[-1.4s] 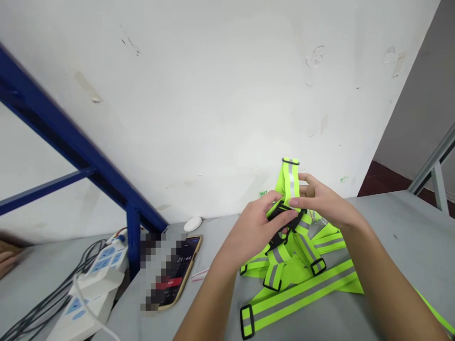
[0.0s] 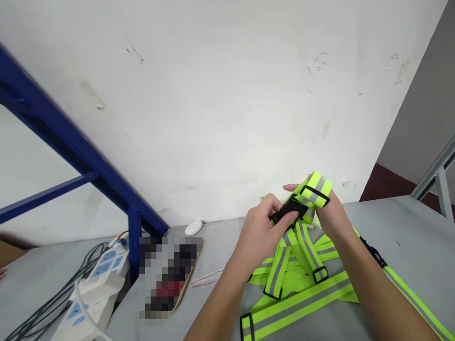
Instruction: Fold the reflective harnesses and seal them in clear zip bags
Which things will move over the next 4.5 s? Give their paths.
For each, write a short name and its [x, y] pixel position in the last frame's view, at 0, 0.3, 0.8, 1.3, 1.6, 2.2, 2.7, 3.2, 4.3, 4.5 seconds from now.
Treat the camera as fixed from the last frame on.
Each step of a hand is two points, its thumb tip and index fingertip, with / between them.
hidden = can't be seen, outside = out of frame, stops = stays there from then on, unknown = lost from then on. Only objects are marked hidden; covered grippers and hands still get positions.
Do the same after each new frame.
neon yellow reflective harness: [297, 224] [292, 226] [272, 219] [278, 232] [293, 232] [271, 226] [280, 226] [276, 216] [296, 231] [300, 232]
left hand: [294, 211]/[283, 216] [287, 206]/[278, 194] [270, 197]/[263, 196] [284, 224]/[279, 196] [287, 227]/[281, 209] [266, 207]/[262, 183] [274, 223]/[264, 181] [273, 219]/[261, 184] [294, 215]/[284, 208] [297, 216]/[284, 207]
right hand: [303, 184]/[291, 189] [306, 186]/[297, 184] [264, 242]/[256, 210] [288, 217]/[280, 193] [291, 220]/[299, 222] [291, 223]/[268, 214] [292, 218]/[270, 205] [295, 230]/[267, 205] [296, 222]/[290, 208] [303, 236]/[297, 215]

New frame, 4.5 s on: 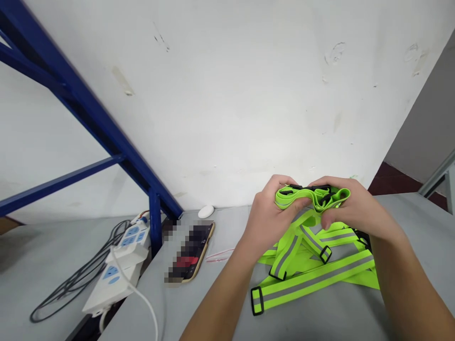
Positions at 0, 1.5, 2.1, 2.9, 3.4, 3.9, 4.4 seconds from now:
neon yellow reflective harness: [309, 210] [328, 208] [340, 236] [318, 245] [323, 243] [327, 236] [331, 238]
left hand: [307, 196]/[295, 188] [316, 249]/[327, 228] [295, 302]/[304, 277] [273, 276]/[266, 273] [287, 275]/[282, 243] [281, 281]/[297, 260] [287, 276]/[296, 246]
right hand: [312, 214]/[307, 197] [335, 184]/[334, 173] [368, 173]/[368, 167] [348, 208]/[351, 204] [350, 206]/[354, 203] [358, 205]/[366, 202] [365, 209]/[371, 205]

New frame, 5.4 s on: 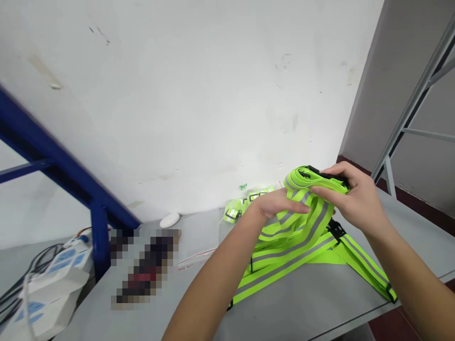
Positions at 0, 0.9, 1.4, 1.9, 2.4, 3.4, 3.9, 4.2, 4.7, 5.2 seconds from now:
neon yellow reflective harness: [302, 207] [293, 202] [295, 216] [289, 212] [291, 210] [284, 218] [272, 222] [259, 227] [260, 244] [266, 244]
left hand: [310, 210]/[320, 194] [301, 199]/[301, 196] [310, 199]/[309, 199] [298, 190]/[295, 197] [300, 197]/[298, 194] [275, 217]/[273, 206] [254, 216]/[281, 215] unknown
right hand: [313, 188]/[321, 179] [298, 166]/[289, 165] [304, 193]/[287, 196] [303, 196]/[287, 190] [296, 189]/[293, 177] [302, 202]/[290, 194] [293, 204]/[279, 197] [284, 216]/[264, 209] [275, 234]/[256, 223] [284, 238]/[267, 221]

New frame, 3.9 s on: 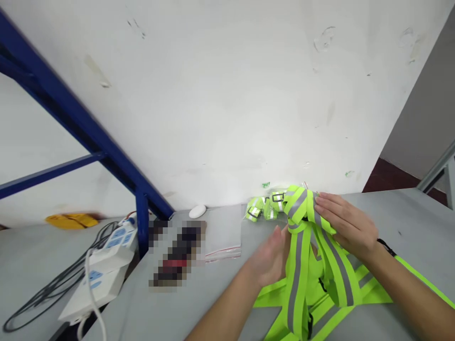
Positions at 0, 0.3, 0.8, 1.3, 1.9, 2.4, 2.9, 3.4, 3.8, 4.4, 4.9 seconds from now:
neon yellow reflective harness: [304, 235] [291, 241] [289, 258] [295, 256] [299, 244] [293, 241] [300, 234] [280, 230] [289, 232] [300, 226] [329, 207]
right hand: [330, 215]/[317, 207] [320, 230]/[302, 223] [309, 251]/[287, 236] [317, 254]/[298, 231] [315, 222]/[295, 213] [321, 237]/[287, 227] [303, 237]/[292, 220] [294, 246]/[278, 223] [298, 241]/[304, 208] [300, 239]/[295, 227] [326, 214]/[328, 202]

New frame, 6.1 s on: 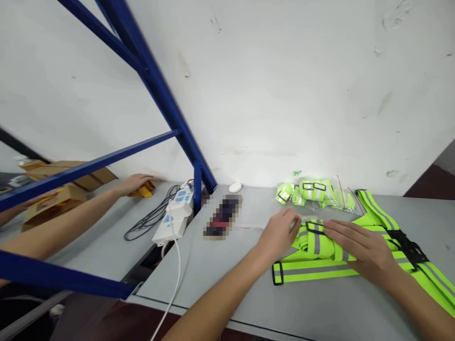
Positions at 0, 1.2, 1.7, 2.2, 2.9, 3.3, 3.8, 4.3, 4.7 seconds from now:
neon yellow reflective harness: [323, 242] [318, 260] [319, 268] [324, 265] [328, 269] [344, 249] [323, 250] [330, 251] [325, 252]
clear zip bag with red seal: [286, 220] [304, 227] [309, 235] [310, 247] [315, 234] [298, 234] [277, 232] [281, 231] [281, 233]
left hand: [295, 226]/[298, 225] [300, 230]/[299, 236] [324, 298]/[329, 244] [300, 307]/[355, 228] [318, 264]/[345, 208] [306, 265]/[321, 206] [312, 280]/[313, 219] [321, 283]/[319, 225] [321, 285]/[318, 226]
right hand: [356, 246]/[321, 234] [339, 260]/[313, 253] [322, 261]/[315, 263] [328, 257]/[314, 256] [337, 259]/[318, 258] [358, 254]/[344, 242] [338, 253]/[322, 246] [344, 254]/[328, 244] [337, 260]/[323, 249]

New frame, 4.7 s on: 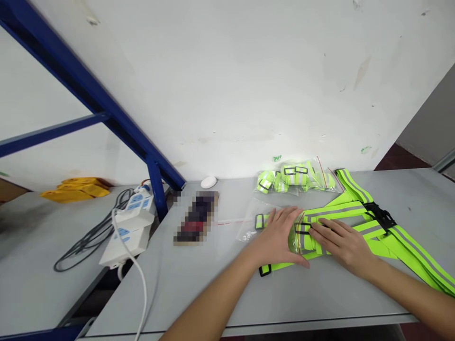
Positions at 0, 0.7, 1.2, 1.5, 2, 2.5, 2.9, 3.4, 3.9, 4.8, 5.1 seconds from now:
neon yellow reflective harness: [313, 235] [304, 235] [303, 234] [303, 237] [300, 240] [305, 241] [311, 235] [309, 236] [304, 238] [314, 225] [313, 222]
clear zip bag with red seal: [267, 225] [271, 230] [275, 232] [276, 240] [275, 249] [273, 246] [280, 243] [279, 253] [286, 241] [288, 218] [286, 215]
left hand: [312, 268]/[304, 211] [300, 248]/[303, 208] [300, 254]/[293, 206] [308, 263]/[302, 216] [301, 245]/[297, 207] [289, 212]/[287, 222] [304, 207]/[296, 218] [300, 228]/[305, 208] [305, 214]/[306, 195] [306, 227]/[308, 211] [311, 232]/[307, 212]
right hand: [325, 241]/[311, 233] [316, 235]/[302, 229] [313, 238]/[300, 232] [312, 242]/[301, 235] [311, 245]/[299, 240] [314, 243]/[303, 243] [321, 236]/[309, 236] [318, 240]/[309, 240] [314, 235]/[302, 233] [323, 232]/[311, 213] [321, 230]/[313, 213]

